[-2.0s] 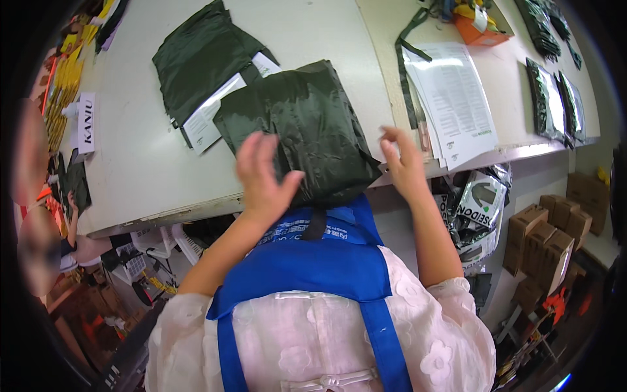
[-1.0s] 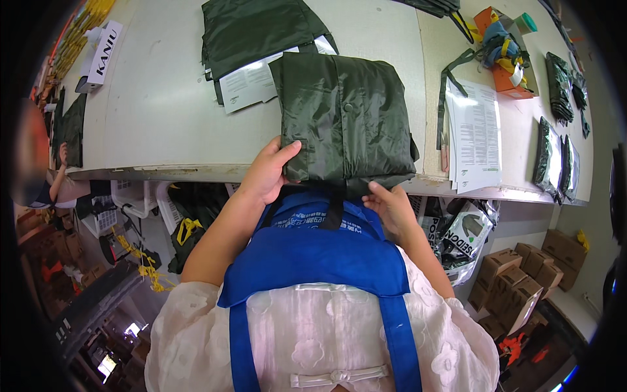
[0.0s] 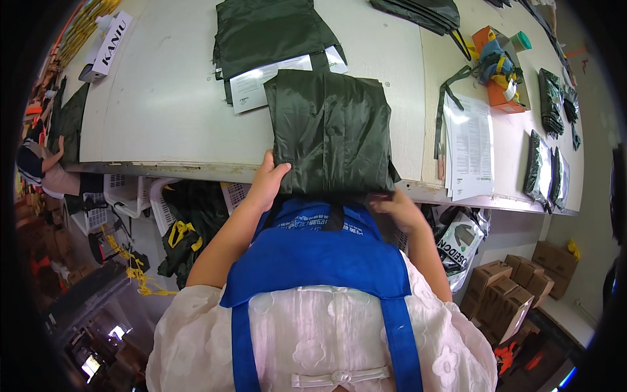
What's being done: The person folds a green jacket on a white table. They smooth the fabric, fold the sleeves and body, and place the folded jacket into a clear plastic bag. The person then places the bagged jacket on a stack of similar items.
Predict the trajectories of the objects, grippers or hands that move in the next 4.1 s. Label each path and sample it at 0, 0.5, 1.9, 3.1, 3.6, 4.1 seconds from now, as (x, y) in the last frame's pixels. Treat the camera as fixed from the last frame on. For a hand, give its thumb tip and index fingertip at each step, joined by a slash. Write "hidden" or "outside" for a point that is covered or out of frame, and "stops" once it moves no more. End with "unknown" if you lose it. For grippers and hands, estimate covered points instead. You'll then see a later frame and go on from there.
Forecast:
folded dark green jacket: (331, 134) (331, 139) (327, 130) (310, 173) (316, 156) (361, 112)
green pouch with clear printed front: (269, 47) (269, 47) (269, 47) (269, 47) (269, 47) (253, 80)
left hand: (289, 164)/(287, 150) (292, 176)/(282, 149) (297, 134)/(308, 128) (286, 171)/(298, 156) (255, 114)/(253, 104) (236, 121)/(233, 117)
right hand: (380, 198)/(378, 181) (381, 153)/(394, 150) (363, 142)/(364, 124) (354, 195)/(349, 148) (368, 188)/(363, 151) (385, 147)/(391, 122)

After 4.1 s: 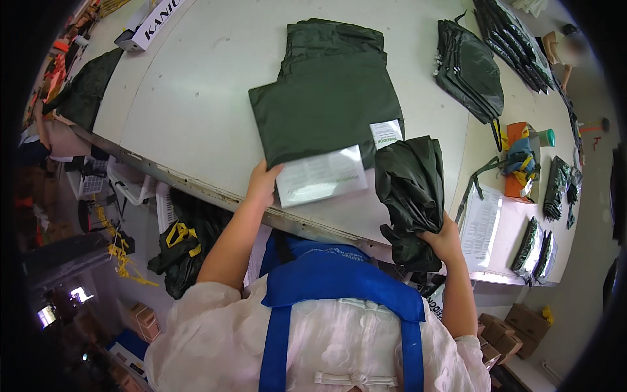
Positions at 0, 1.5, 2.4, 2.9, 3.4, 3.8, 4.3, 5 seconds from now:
folded dark green jacket: (411, 199) (337, 197) (379, 193) (385, 191) (383, 194) (395, 211) (394, 202) (359, 212)
green pouch with clear printed front: (313, 127) (291, 136) (379, 106) (393, 111) (393, 110) (408, 136) (401, 142) (362, 157)
left hand: (287, 164)/(281, 155) (291, 170)/(298, 161) (350, 195)/(341, 153) (346, 187)/(348, 160) (341, 172)/(340, 156) (354, 213)/(357, 206) (349, 227)/(353, 199) (329, 215)/(344, 197)
right hand: (421, 233)/(430, 210) (374, 215)/(374, 191) (387, 191)/(387, 177) (394, 191)/(396, 177) (394, 195)/(394, 181) (410, 192)/(405, 179) (413, 177)/(409, 167) (373, 187)/(369, 193)

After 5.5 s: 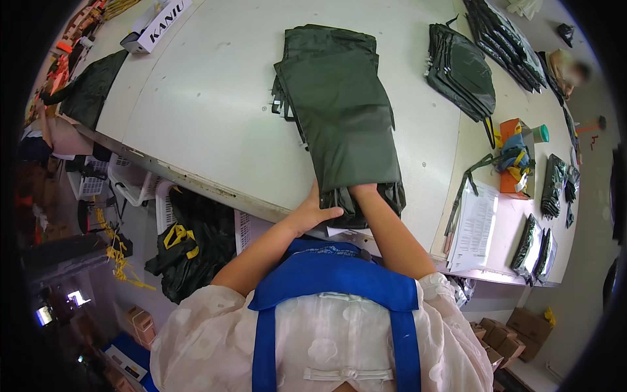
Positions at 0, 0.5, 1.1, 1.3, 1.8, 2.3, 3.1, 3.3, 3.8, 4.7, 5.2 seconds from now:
folded dark green jacket: (351, 204) (348, 203) (351, 205) (348, 207) (351, 208) (343, 207) (345, 217) (345, 219) (343, 232) (347, 223) (352, 232)
green pouch with clear printed front: (355, 149) (350, 144) (356, 149) (355, 150) (349, 148) (339, 146) (337, 158) (337, 161) (342, 175) (342, 166) (353, 176)
left hand: (340, 210)/(326, 178) (328, 208)/(313, 187) (334, 201)/(315, 188) (330, 206)/(325, 188) (337, 206)/(330, 186) (322, 211)/(313, 181) (315, 224)/(315, 196) (315, 228)/(318, 202) (310, 232)/(310, 208) (319, 219)/(313, 194) (321, 226)/(313, 197)
right hand: (338, 166)/(350, 144) (338, 185)/(346, 165) (346, 187)/(355, 167) (346, 184)/(351, 164) (326, 174)/(328, 161) (326, 175)/(325, 158) (377, 194)/(381, 180) (381, 195)/(389, 186) (379, 225)/(381, 225) (383, 199)/(379, 201) (382, 224)/(390, 216)

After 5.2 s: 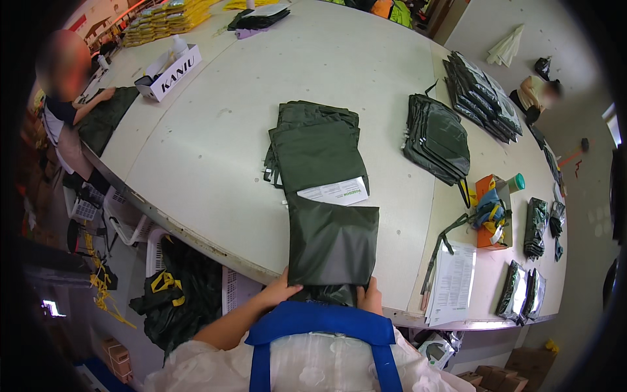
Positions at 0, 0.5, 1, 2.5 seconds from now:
folded dark green jacket: (330, 293) (320, 243) (329, 246) (366, 228)
green pouch with clear printed front: (332, 243) (358, 263) (343, 284) (380, 207)
left hand: (302, 287)/(296, 261) (314, 232)/(309, 215) (317, 252)/(319, 232) (370, 287)/(394, 255)
right hand: (359, 285)/(366, 278) (340, 299)/(339, 294) (348, 237)/(357, 222) (410, 271)/(428, 266)

